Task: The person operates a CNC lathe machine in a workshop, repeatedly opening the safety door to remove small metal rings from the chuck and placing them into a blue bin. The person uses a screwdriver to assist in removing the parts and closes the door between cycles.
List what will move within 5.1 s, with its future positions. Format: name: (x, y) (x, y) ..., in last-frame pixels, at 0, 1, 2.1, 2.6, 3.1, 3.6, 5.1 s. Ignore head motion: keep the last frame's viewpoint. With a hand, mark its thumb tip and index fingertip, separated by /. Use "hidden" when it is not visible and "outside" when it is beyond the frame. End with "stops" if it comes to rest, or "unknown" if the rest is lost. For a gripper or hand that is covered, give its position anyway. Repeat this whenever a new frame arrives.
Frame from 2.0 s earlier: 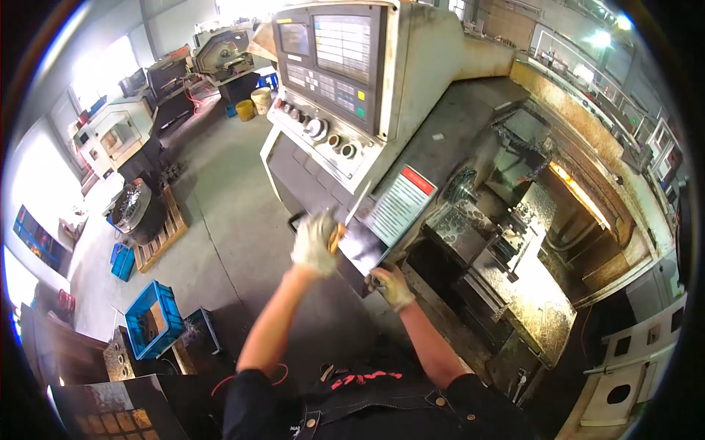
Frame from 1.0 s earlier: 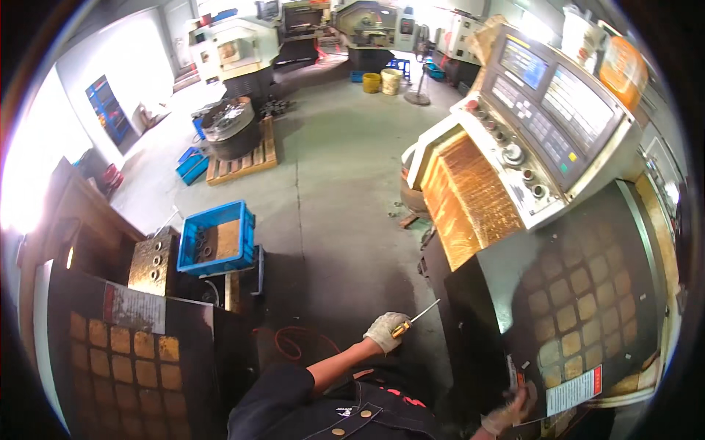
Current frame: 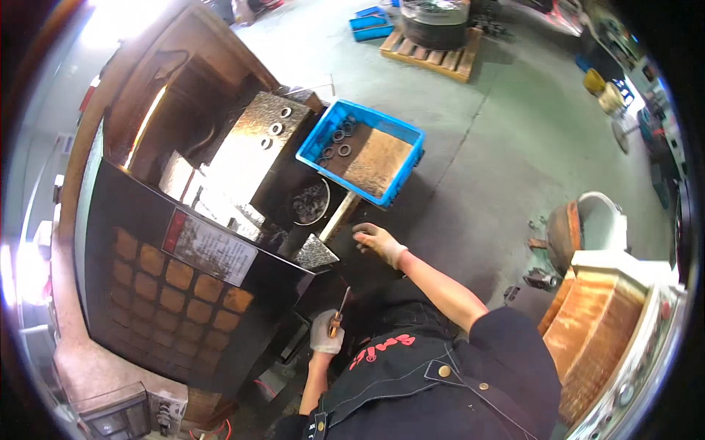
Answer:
orange-handled screwdriver: (339, 313) (314, 368) (310, 326) (309, 362) (310, 378) (308, 376) (275, 334)
lathe sliding door with amber grid and worn label: (178, 297) (178, 297) (169, 291) (177, 286) (180, 282) (182, 287) (134, 346)
small metal ring blank: hidden (348, 129) (300, 215) hidden hidden hidden (272, 288)
left hand: (337, 327)/(336, 316) (329, 365)/(315, 363) (327, 336)/(317, 325) (325, 366)/(311, 360) (324, 381)/(311, 376) (324, 380)/(312, 375) (288, 344)/(278, 338)
right hand: (356, 235)/(353, 230) (349, 133)/(353, 125) (306, 222)/(298, 224) (320, 202)/(308, 197) (314, 201)/(303, 193) (312, 206)/(300, 199) (275, 293)/(277, 295)

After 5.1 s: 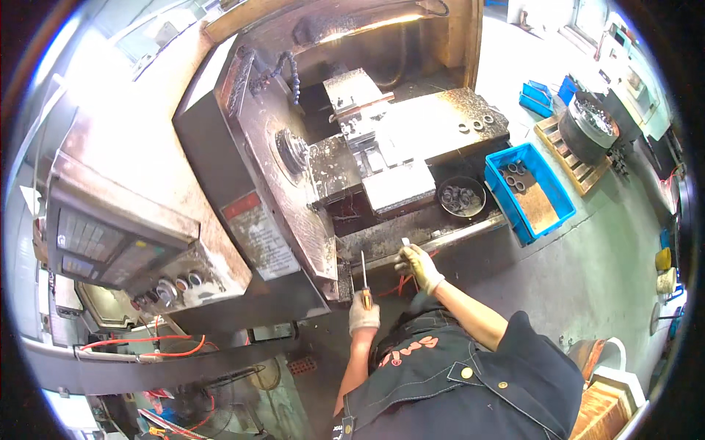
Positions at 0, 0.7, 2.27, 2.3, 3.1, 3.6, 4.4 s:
orange-handled screwdriver: (366, 286) (333, 229) (316, 188) (315, 189) (315, 186) (334, 204) (296, 332)
small metal ring blank: (405, 242) hidden (311, 159) (311, 159) (306, 153) (302, 155) (302, 147)
left hand: (372, 304)/(365, 292) (345, 246)/(336, 240) (324, 204)/(316, 203) (325, 206)/(316, 205) (322, 200)/(314, 199) (343, 218)/(334, 215) (328, 323)/(311, 314)
right hand: (405, 248)/(402, 251) (319, 156)/(320, 155) (307, 148)/(303, 150) (306, 148)/(303, 151) (305, 153)/(305, 153) (303, 155)/(303, 155) (305, 148)/(305, 143)

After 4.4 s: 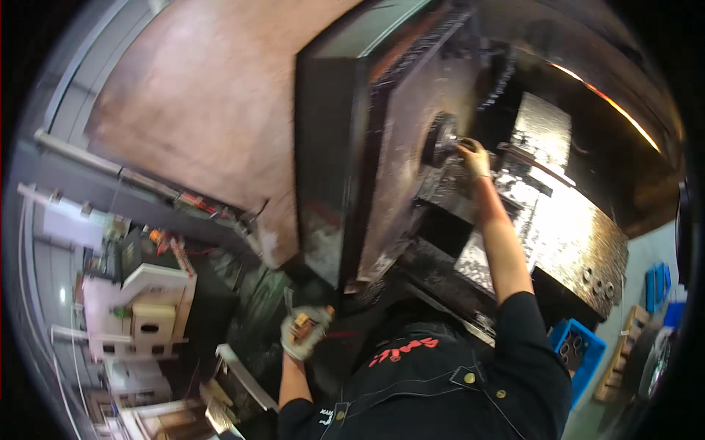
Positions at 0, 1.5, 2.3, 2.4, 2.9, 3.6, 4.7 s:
orange-handled screwdriver: (296, 317) (238, 239) (269, 257) (286, 288) (376, 353) (429, 407) (332, 415)
lathe sliding door with amber grid and worn label: (326, 170) (326, 170) (322, 215) (329, 222) (429, 361) (465, 372) (465, 372)
left hand: (324, 331)/(319, 315) (248, 244)/(235, 225) (275, 264)/(267, 244) (301, 298)/(289, 273) (380, 362)/(387, 352) (415, 406)/(427, 407) (329, 406)/(338, 408)
right hand: (457, 145)/(461, 138) (453, 162)/(457, 152) (346, 317)/(353, 291) (353, 327)/(364, 299) (425, 377)/(430, 355) outside outside

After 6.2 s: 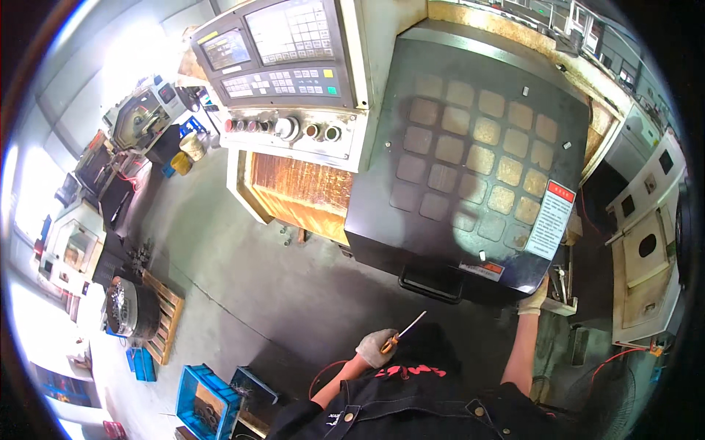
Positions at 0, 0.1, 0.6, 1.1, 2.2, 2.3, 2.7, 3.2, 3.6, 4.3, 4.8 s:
orange-handled screwdriver: (399, 335) (387, 333) (375, 329) (373, 334) (392, 319) (395, 318) (407, 316) (411, 317) stops
lathe sliding door with clean white label: (471, 167) (474, 167) (433, 156) (405, 141) (389, 129) (388, 130) (380, 129) stops
left hand: (394, 343)/(396, 336) (385, 343)/(386, 334) (378, 338)/(378, 331) (377, 341)/(377, 334) (396, 329)/(398, 321) (399, 329)/(401, 320) (409, 327)/(411, 317) (414, 328)/(415, 319) stops
right hand: (544, 272)/(537, 261) (544, 273)/(537, 262) (495, 253)/(488, 245) (448, 239)/(441, 234) (434, 232)/(424, 229) (433, 232)/(422, 229) (430, 233)/(419, 230) (424, 235)/(415, 232) stops

